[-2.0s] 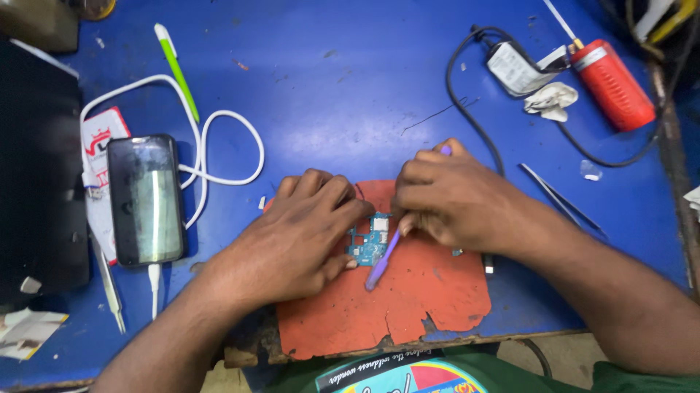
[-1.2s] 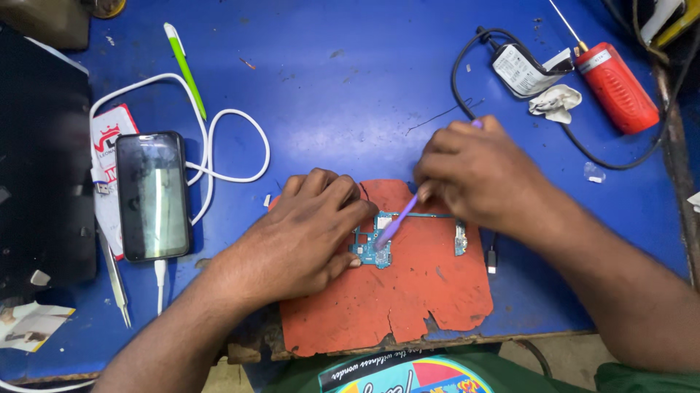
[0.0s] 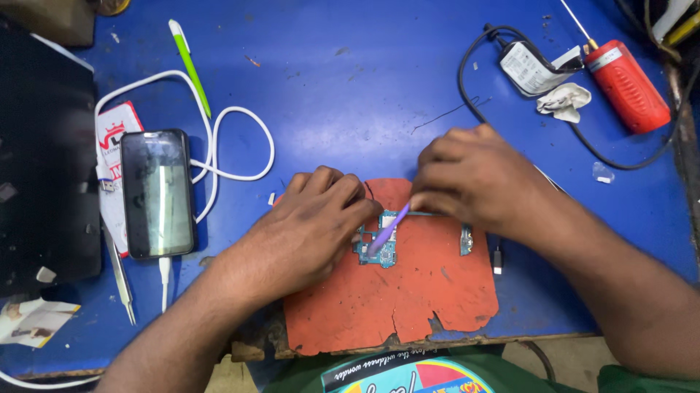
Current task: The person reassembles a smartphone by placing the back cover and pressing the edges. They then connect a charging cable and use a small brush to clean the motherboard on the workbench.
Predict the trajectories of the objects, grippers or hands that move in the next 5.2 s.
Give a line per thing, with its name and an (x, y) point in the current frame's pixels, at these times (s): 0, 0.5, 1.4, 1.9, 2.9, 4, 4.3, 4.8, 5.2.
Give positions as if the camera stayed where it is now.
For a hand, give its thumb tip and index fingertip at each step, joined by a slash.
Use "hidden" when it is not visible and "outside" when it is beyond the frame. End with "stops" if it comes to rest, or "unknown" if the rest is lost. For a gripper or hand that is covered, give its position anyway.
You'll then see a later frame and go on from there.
purple toothbrush: (407, 209) (384, 236) (397, 232) (422, 203) (413, 207) (413, 217) (410, 217) (397, 228) (397, 223)
right hand: (406, 221)/(410, 205) (404, 229)/(412, 212) (422, 226)/(423, 211) (428, 206)/(425, 199) (421, 210)/(418, 201) (426, 217)/(420, 207) (422, 217)/(413, 205) (424, 218)/(416, 211) (415, 217)/(412, 210)

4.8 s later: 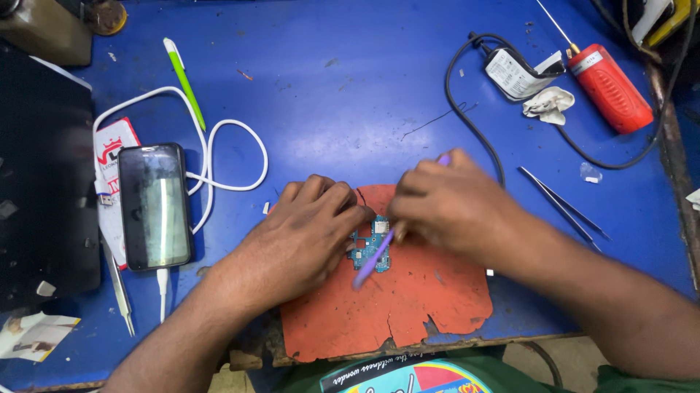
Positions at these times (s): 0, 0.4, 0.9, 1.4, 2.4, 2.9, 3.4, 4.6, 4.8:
purple toothbrush: (393, 233) (393, 228) (392, 223) (402, 202) (413, 201) (398, 233) (407, 219) (417, 206) (400, 233)
right hand: (419, 222)/(411, 215) (410, 221)/(406, 215) (410, 216)/(401, 208) (409, 211)/(401, 208) (419, 209)/(416, 201) (415, 219)/(413, 213) (419, 218)/(418, 209) (416, 211)/(417, 203) (419, 222)/(413, 218)

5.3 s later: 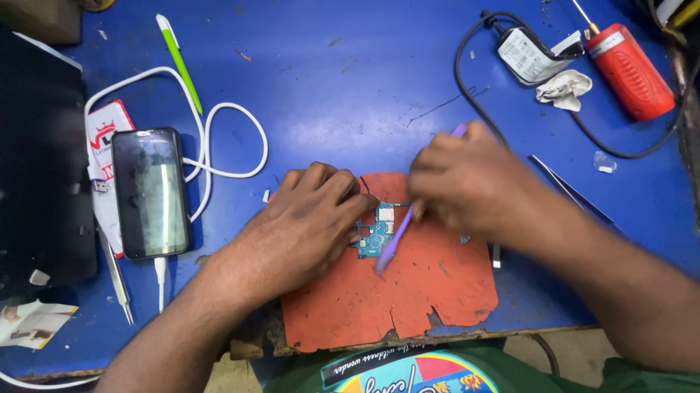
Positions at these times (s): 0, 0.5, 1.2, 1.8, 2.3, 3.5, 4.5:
purple toothbrush: (410, 214) (420, 197) (415, 201) (419, 197) (408, 210) (397, 228) (418, 203)

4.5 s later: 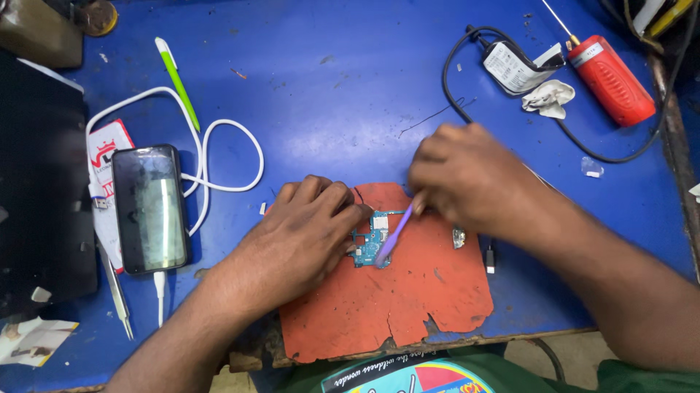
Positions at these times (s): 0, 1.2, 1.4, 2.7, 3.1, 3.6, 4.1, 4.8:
purple toothbrush: (411, 209) (429, 181) (425, 184) (392, 215) (395, 206) (384, 221) (406, 194) (399, 200)
left hand: (351, 247)/(367, 215) (351, 229)/(346, 214) (367, 278)/(371, 208) (353, 278)/(364, 223) (352, 284)/(366, 222) (349, 290)/(361, 221) (353, 280)/(362, 216) (352, 284)/(362, 219)
right hand: (416, 213)/(414, 201) (435, 177)/(448, 151) (430, 188)/(439, 165) (388, 205)/(388, 199) (409, 202)/(409, 194) (406, 206)/(404, 197) (406, 196)/(406, 188) (423, 196)/(412, 189)

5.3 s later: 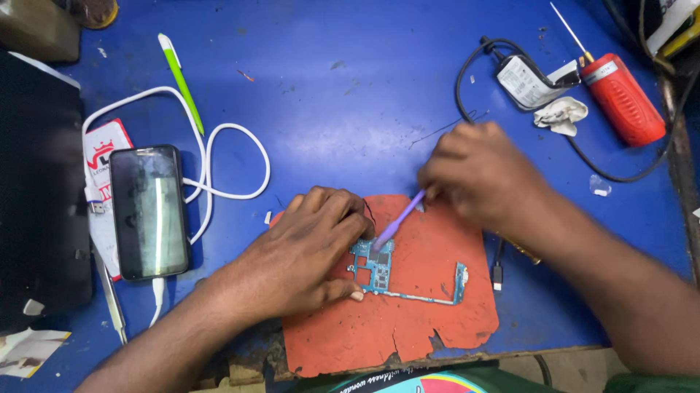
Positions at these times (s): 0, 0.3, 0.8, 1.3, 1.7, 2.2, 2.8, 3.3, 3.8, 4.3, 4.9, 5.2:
purple toothbrush: (420, 196) (415, 202) (419, 205) (408, 221) (409, 226) (428, 197) (422, 196) (409, 212) (410, 231) (432, 218) (429, 222) (426, 222)
right hand: (433, 199)/(423, 197) (431, 202)/(423, 204) (435, 203)/(427, 204) (431, 211)/(423, 207) (436, 217)/(429, 207) (439, 201)/(434, 202) (437, 200)/(429, 205) (429, 207)/(421, 207) (438, 228)/(431, 222) (443, 236)/(430, 222) (434, 240)/(421, 224) (436, 239)/(425, 226)

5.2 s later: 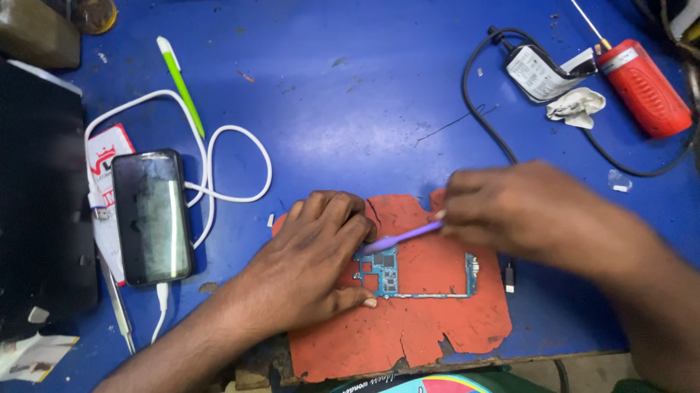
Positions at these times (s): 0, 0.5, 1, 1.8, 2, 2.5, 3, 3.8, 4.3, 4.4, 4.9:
purple toothbrush: (435, 226) (416, 248) (449, 224) (407, 248) (410, 233) (418, 220) (401, 260) (427, 213) (414, 239) (435, 203) (407, 251)
left hand: (368, 307)/(365, 234) (368, 309)/(367, 234) (366, 309)/(367, 236) (363, 307)/(372, 237) (358, 304)/(373, 237) (348, 292)/(373, 238) (350, 289)/(374, 237) stops
right hand: (446, 244)/(435, 230) (443, 252)/(432, 237) (457, 241)/(449, 231) (420, 239)/(424, 220) (427, 227)/(429, 214) (423, 232)/(418, 222) (431, 249)/(420, 241) (439, 222)/(434, 217) (428, 233)/(419, 225) (436, 220)/(426, 206) (440, 240)/(433, 235)

